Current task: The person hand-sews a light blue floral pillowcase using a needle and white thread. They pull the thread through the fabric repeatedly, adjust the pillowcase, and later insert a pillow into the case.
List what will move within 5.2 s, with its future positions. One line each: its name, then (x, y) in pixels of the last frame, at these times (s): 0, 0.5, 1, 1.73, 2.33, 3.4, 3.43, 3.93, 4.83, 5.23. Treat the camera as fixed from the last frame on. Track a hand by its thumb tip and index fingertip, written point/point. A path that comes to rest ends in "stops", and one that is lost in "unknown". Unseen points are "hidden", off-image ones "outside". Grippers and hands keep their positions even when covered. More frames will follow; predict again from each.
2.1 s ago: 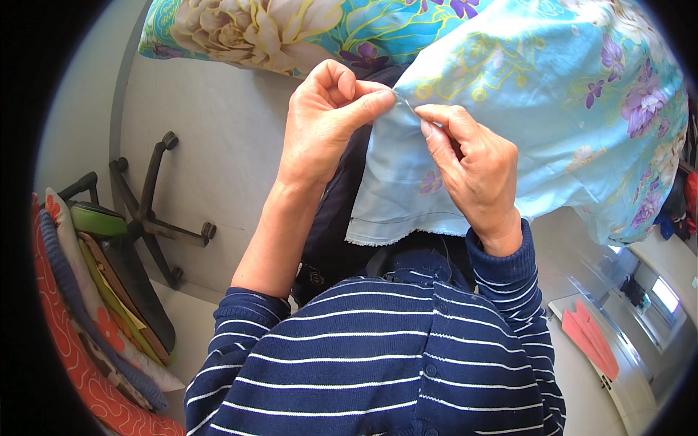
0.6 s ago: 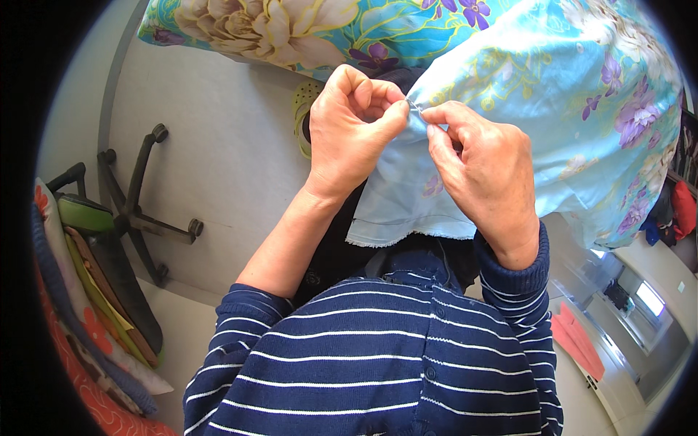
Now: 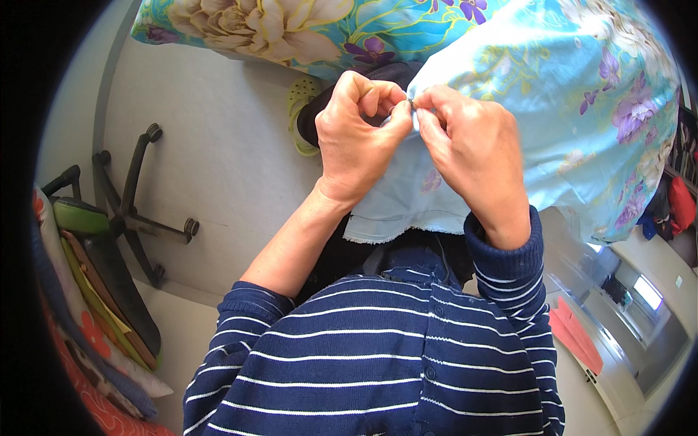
light blue floral pillowcase: (537, 122) (546, 132) (539, 150) (533, 147) (539, 136) (545, 130) (542, 126) (543, 135) (521, 111) (518, 111)
sewing needle with white thread: (412, 104) (403, 80) (391, 71) (391, 63) (672, 320) hidden hidden (671, 194) (425, 78) (436, 80)
left hand: (404, 103)/(373, 106) (402, 97)/(368, 107) (401, 96)/(369, 116) (403, 90)/(369, 108) (391, 86)/(354, 94) (403, 92)/(358, 99) (400, 92)/(355, 98) (403, 92)/(363, 91) (408, 90)/(371, 92) (414, 92)/(376, 87)
right hand: (423, 112)/(428, 113) (425, 107)/(436, 101) (405, 74)/(417, 68) (380, 30)/(383, 26) (686, 277)/(687, 274) unknown

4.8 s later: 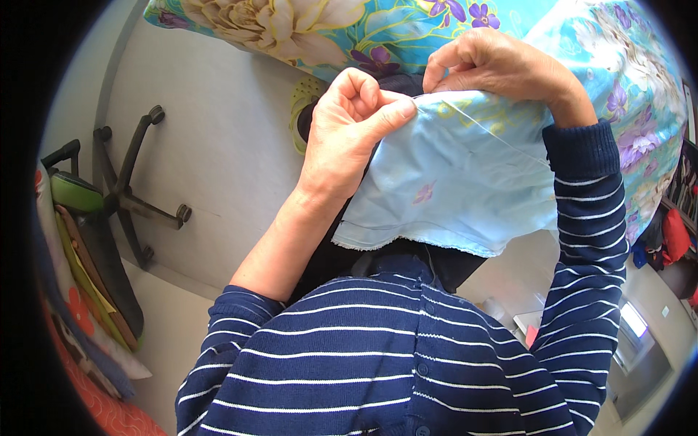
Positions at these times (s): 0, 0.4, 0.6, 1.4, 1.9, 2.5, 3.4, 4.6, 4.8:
light blue floral pillowcase: (521, 136) (518, 136) (516, 136) (516, 138) (514, 138) (514, 137) (514, 140) (527, 150) (558, 164)
sewing needle with white thread: (430, 93) (441, 95) (444, 98) (453, 101) (452, 104) (452, 101) (446, 103) (425, 118) (438, 130)
left hand: (410, 104)/(373, 102) (416, 106)/(379, 98) (422, 112)/(388, 96) (431, 115)/(394, 98) (441, 124)/(405, 100) (436, 113)/(403, 93) (436, 116)/(395, 106) (418, 117)/(373, 107) (426, 121)/(378, 112)
right hand: (438, 95)/(437, 91) (456, 106)/(450, 106) (457, 106)/(450, 106) (463, 109)/(457, 108) (463, 107)/(459, 107) (469, 98)/(455, 104) (467, 101)/(450, 106) (489, 74)/(488, 54) (465, 151)/(458, 133)

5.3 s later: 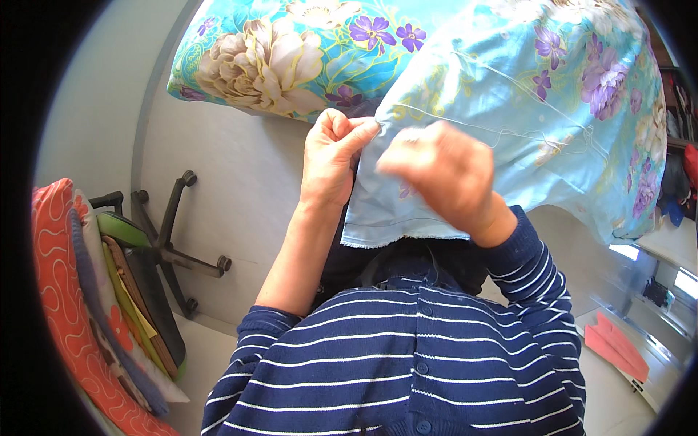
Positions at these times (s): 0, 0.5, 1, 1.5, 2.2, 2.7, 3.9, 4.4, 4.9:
light blue floral pillowcase: (510, 122) (540, 127) (516, 136) (505, 136) (522, 138) (509, 135) (490, 130) stops
sewing needle with white thread: (380, 171) (307, 201) (595, 320) (571, 289) (384, 131) (589, 252) (392, 129) (388, 128) (388, 126)
left hand: (375, 122)/(343, 129) (382, 125)/(349, 131) (358, 115)/(325, 128) (349, 106)/(322, 118) (370, 121)/(339, 131) (363, 118)/(335, 127) (373, 118)/(357, 105) (371, 117)/(353, 107) (377, 120)/(357, 110)
right hand: (398, 168)/(387, 157) (356, 168)/(345, 164) (597, 327)/(602, 322) (548, 396)/(547, 396) (394, 144)/(400, 137) (592, 262)/(585, 267) (412, 145)/(408, 137) (410, 146)/(404, 132) (408, 142)/(403, 131)

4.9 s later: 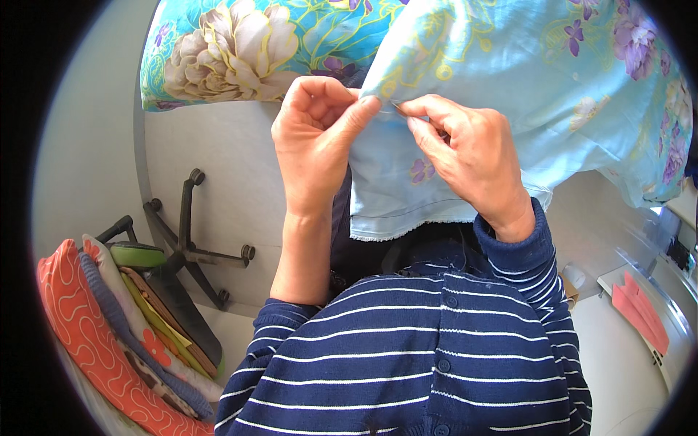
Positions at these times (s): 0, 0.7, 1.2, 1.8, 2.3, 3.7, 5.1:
light blue floral pillowcase: (521, 104) (546, 99) (559, 95) (560, 95) (562, 102) (563, 111) (563, 120)
sewing needle with white thread: (388, 105) (404, 104) (386, 93) (350, 88) (404, 99) (414, 74) hidden
left hand: (372, 100)/(345, 92) (395, 111)/(370, 104) (406, 125)/(406, 129) (403, 131)/(403, 131) (423, 140)/(422, 140) (418, 126)/(415, 136) (415, 121)/(413, 133)
right hand: (417, 122)/(409, 109) (416, 109)/(423, 109) (417, 80)/(416, 62) (357, 85)/(365, 75) (412, 98)/(417, 88) (416, 68)/(404, 42) unknown

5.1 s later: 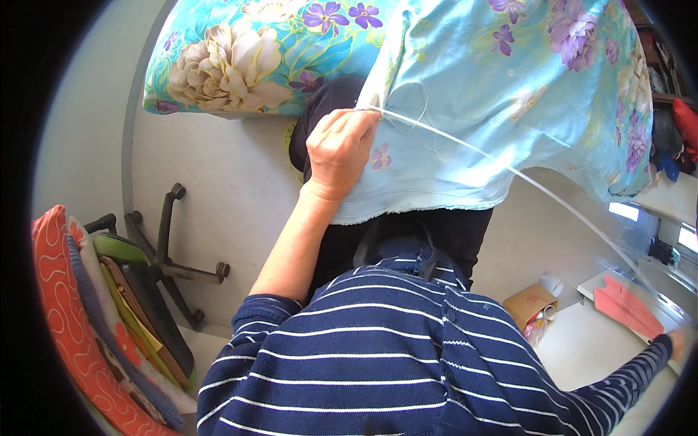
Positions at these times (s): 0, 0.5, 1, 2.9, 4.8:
light blue floral pillowcase: (496, 104) (498, 98) (484, 99) (491, 76) (470, 70)
sewing needle with white thread: hidden (410, 121) (499, 98) hidden hidden
left hand: (371, 119)/(368, 126) (372, 120)/(365, 130) (375, 120)/(368, 129) (353, 120)/(358, 109) (358, 122)/(364, 109)

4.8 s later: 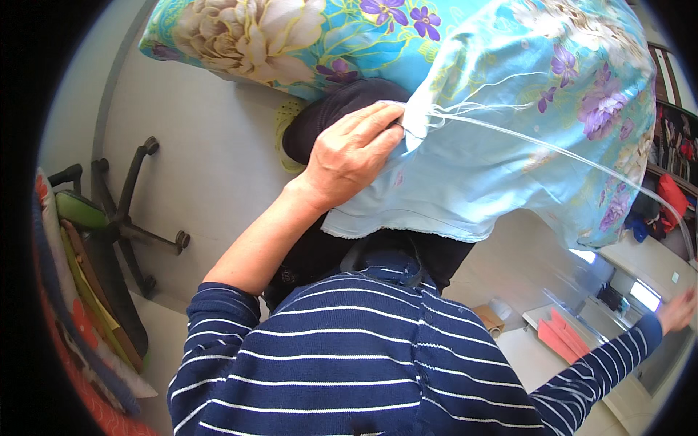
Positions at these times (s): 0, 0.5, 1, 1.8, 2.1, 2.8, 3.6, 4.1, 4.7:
sewing needle with white thread: hidden (556, 199) (530, 172) (569, 242) (432, 149) (490, 99) (507, 99) (501, 101) (537, 100)
left hand: (386, 137)/(399, 127) (389, 137)/(400, 126) (386, 137)/(397, 127) (390, 139)/(401, 129) (389, 137)/(398, 128) (394, 136)/(404, 127) (377, 126)/(363, 125) (399, 130)/(413, 122) (387, 141)/(411, 128)

